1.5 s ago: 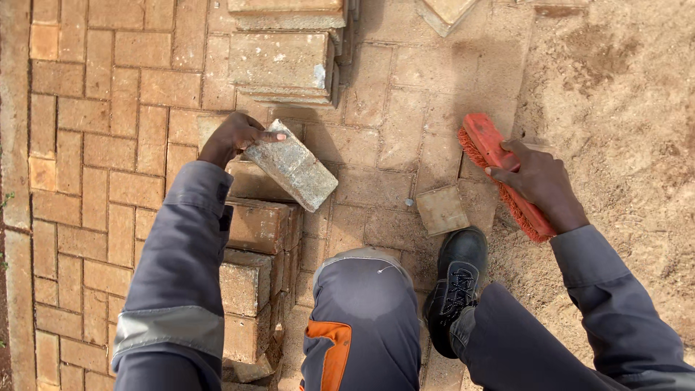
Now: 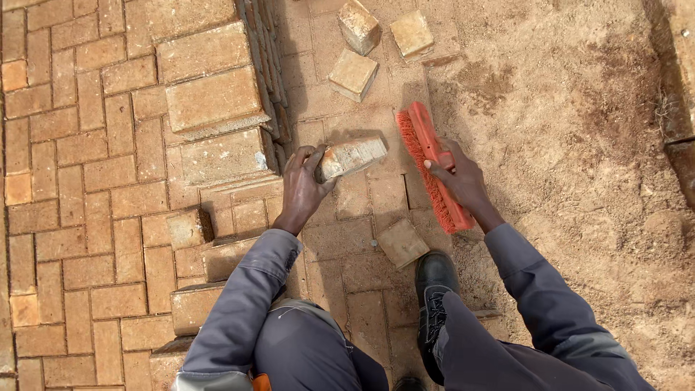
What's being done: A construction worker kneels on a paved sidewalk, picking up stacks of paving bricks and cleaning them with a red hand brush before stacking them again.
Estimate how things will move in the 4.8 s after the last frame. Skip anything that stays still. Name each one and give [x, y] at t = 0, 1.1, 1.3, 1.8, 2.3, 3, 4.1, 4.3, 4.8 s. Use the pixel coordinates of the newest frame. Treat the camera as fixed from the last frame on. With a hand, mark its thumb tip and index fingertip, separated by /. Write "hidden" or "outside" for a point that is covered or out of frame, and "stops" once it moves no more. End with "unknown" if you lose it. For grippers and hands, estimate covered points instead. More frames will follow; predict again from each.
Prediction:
red hand brush: [432, 166] [425, 151] [462, 157] [464, 181] [395, 164] [458, 179] [411, 204] [438, 218] [431, 214]
tan paving brick with pale sides: [352, 159] [373, 144] [379, 141] [367, 148] [340, 132] [339, 178] [323, 213] [277, 198] [216, 148]
left hand: [336, 179]/[323, 143] [382, 162]/[344, 119] [389, 169]/[375, 118] [358, 149]/[353, 136] [327, 161]/[304, 158] [333, 193]/[292, 168] [322, 225]/[295, 197] [277, 218]/[243, 186] [220, 162]/[199, 128]
right hand: [425, 165]/[437, 142] [419, 166]/[427, 129] [455, 156]/[473, 129] [460, 177]/[473, 156] [389, 165]/[394, 141] [453, 170]/[463, 153] [401, 210]/[401, 179] [426, 219]/[429, 193] [420, 213]/[427, 187]

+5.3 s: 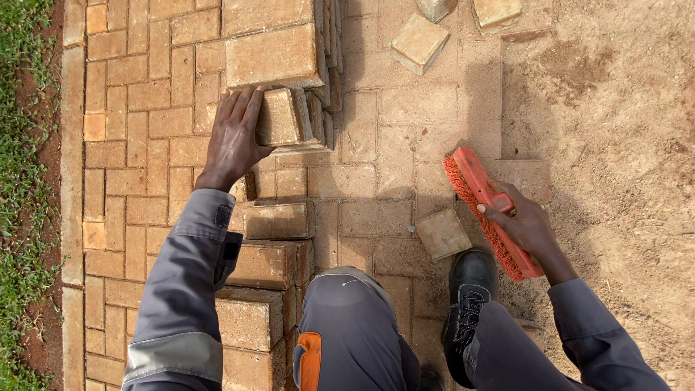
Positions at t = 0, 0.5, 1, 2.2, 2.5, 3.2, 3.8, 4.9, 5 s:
red hand brush: [492, 213] [484, 210] [483, 215] [326, 108] [378, 149] [444, 223] stops
tan paving brick: [276, 220] [276, 220] [276, 220] [276, 220] [276, 220] [278, 221] [279, 224] [339, 220] [340, 223]
left hand: [270, 147]/[262, 88] [281, 139]/[262, 98] [230, 98]/[229, 101] [233, 89]/[239, 103] [202, 97]/[221, 108] [288, 227]/[266, 201] [303, 225]/[294, 201] [323, 182]/[309, 198] [324, 189]/[315, 193]
right hand: [478, 206]/[492, 181] [472, 204]/[483, 182] [472, 215]/[481, 183] [327, 108]/[347, 79] [374, 147]/[386, 117] [435, 222]/[442, 195] stops

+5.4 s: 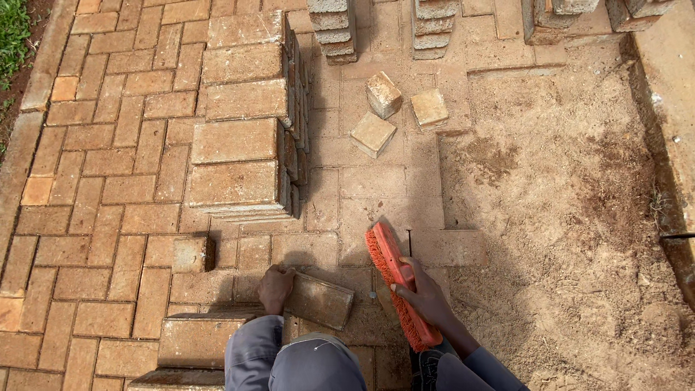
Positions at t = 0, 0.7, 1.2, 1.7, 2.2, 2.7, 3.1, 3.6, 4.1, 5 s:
red hand brush: [403, 285] [402, 283] [395, 284] [400, 251] [424, 239] [433, 234] [445, 217] [417, 234] [467, 253] [420, 196]
tan paving brick: [318, 299] [322, 290] [300, 246] [317, 240] [349, 224] [357, 222] [388, 209] [374, 221] [361, 202] [343, 213]
left hand: [291, 269]/[280, 274] [314, 255]/[290, 251] [301, 249]/[275, 227] [322, 253]/[306, 224] [342, 238]/[318, 211] [351, 242]/[335, 204] [388, 231]/[357, 187] [381, 236]/[349, 194] [356, 199]/[326, 186] [313, 222]/[321, 237]
right hand: [393, 286]/[398, 262] [393, 286]/[399, 260] [386, 290]/[398, 259] [400, 253]/[409, 230] [410, 241]/[419, 218] [429, 235]/[442, 214] [434, 236]/[447, 204] [415, 243]/[425, 210] [463, 255]/[478, 230] [409, 209]/[417, 184]

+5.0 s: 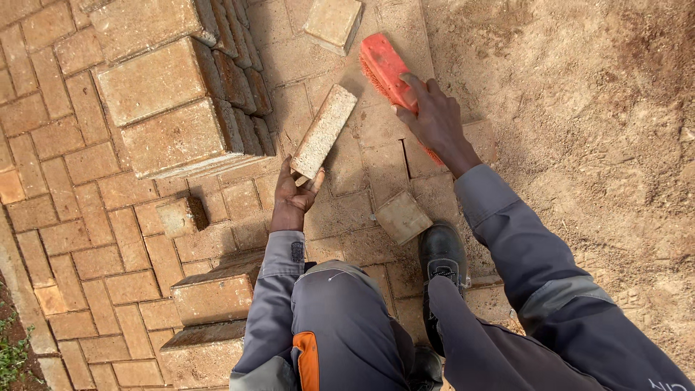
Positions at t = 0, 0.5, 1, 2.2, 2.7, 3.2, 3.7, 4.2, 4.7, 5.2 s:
red hand brush: [402, 96] [416, 132] [425, 147] [430, 168] [432, 164] [431, 162] [438, 166] [440, 175] stops
tan paving brick: [325, 131] [327, 115] [344, 151] outside outside outside outside hidden hidden hidden
orange-brown paving brick: [215, 298] [215, 298] [215, 298] [215, 298] [215, 298] [215, 298] [215, 298] [215, 298] [215, 298] [247, 289]
left hand: [291, 153]/[306, 166] [344, 132]/[296, 101] [349, 169]/[329, 136] outside outside outside unknown
right hand: [392, 116]/[396, 80] [408, 135]/[420, 102] [410, 157]/[423, 127] [426, 178]/[435, 152] [433, 175]/[440, 152] [432, 174]/[439, 152] [442, 181]/[450, 154] [435, 178]/[442, 155] [435, 182]/[446, 156] [435, 184]/[445, 158]

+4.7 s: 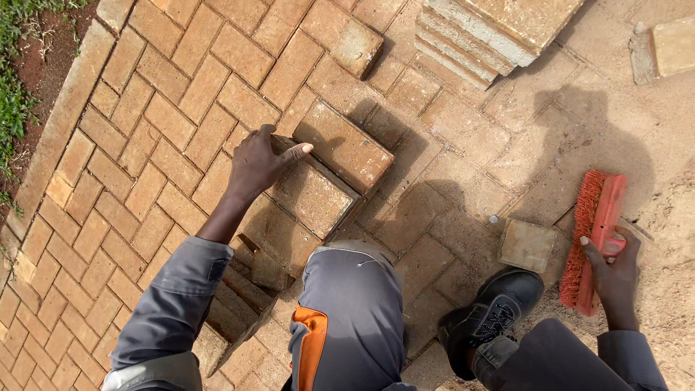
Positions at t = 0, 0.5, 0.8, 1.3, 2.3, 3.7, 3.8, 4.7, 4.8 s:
red hand brush: [593, 241] [592, 242] [594, 242] [603, 244] [644, 198] [684, 195] outside [668, 217] [671, 222]
orange-brown paving brick: [343, 147] [344, 155] [342, 158] [385, 172] [531, 138] [615, 154] [652, 160] [559, 119] [554, 118]
left hand: [312, 150]/[275, 140] [353, 110]/[319, 121] [357, 112]/[337, 119] [413, 172]/[398, 144] [535, 164]/[554, 128] [611, 176]/[631, 105] [616, 178]/[639, 105] [561, 138]/[568, 83] [547, 123]/[557, 84]
right hand: [584, 241]/[614, 233] [586, 243]/[613, 234] [588, 243]/[615, 235] [594, 243]/[626, 233] [639, 208]/[673, 183] [674, 227]/outside outside [653, 216]/[693, 189] [662, 216]/outside

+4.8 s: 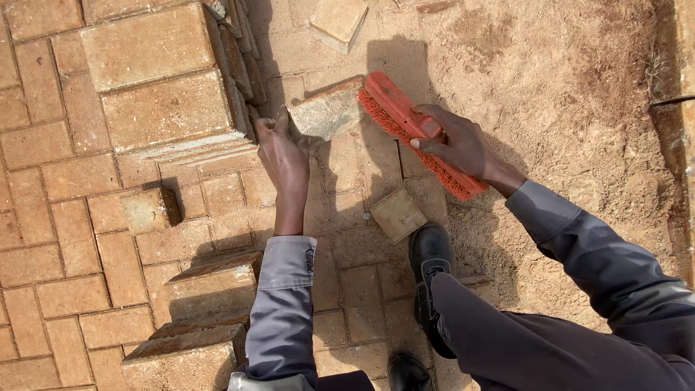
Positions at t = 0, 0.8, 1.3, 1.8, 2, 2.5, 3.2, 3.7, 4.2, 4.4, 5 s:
red hand brush: [422, 136] [379, 129] [421, 121] [464, 117] [455, 132] [411, 135] [432, 151] [451, 150] [453, 156] [452, 151] [447, 152]
orange-brown paving brick: [326, 113] [323, 118] [338, 117] [332, 124] [316, 127] [301, 145] [252, 94] outside outside outside hidden
left hand: [308, 134]/[284, 108] [325, 137]/[308, 102] [322, 144]/[299, 112] [335, 144]/[291, 104] [347, 127]/[319, 101] [314, 165]/[282, 142] [265, 84]/[222, 69] outside outside outside unknown
right hand: [413, 139]/[415, 101] [381, 142]/[383, 103] [412, 131]/[416, 98] [454, 117]/[464, 85] [448, 135]/[453, 103] [394, 144]/[393, 111] [422, 147]/[420, 124] [444, 142]/[438, 121] [448, 147]/[445, 126] [448, 145]/[443, 125] [445, 151]/[446, 128]

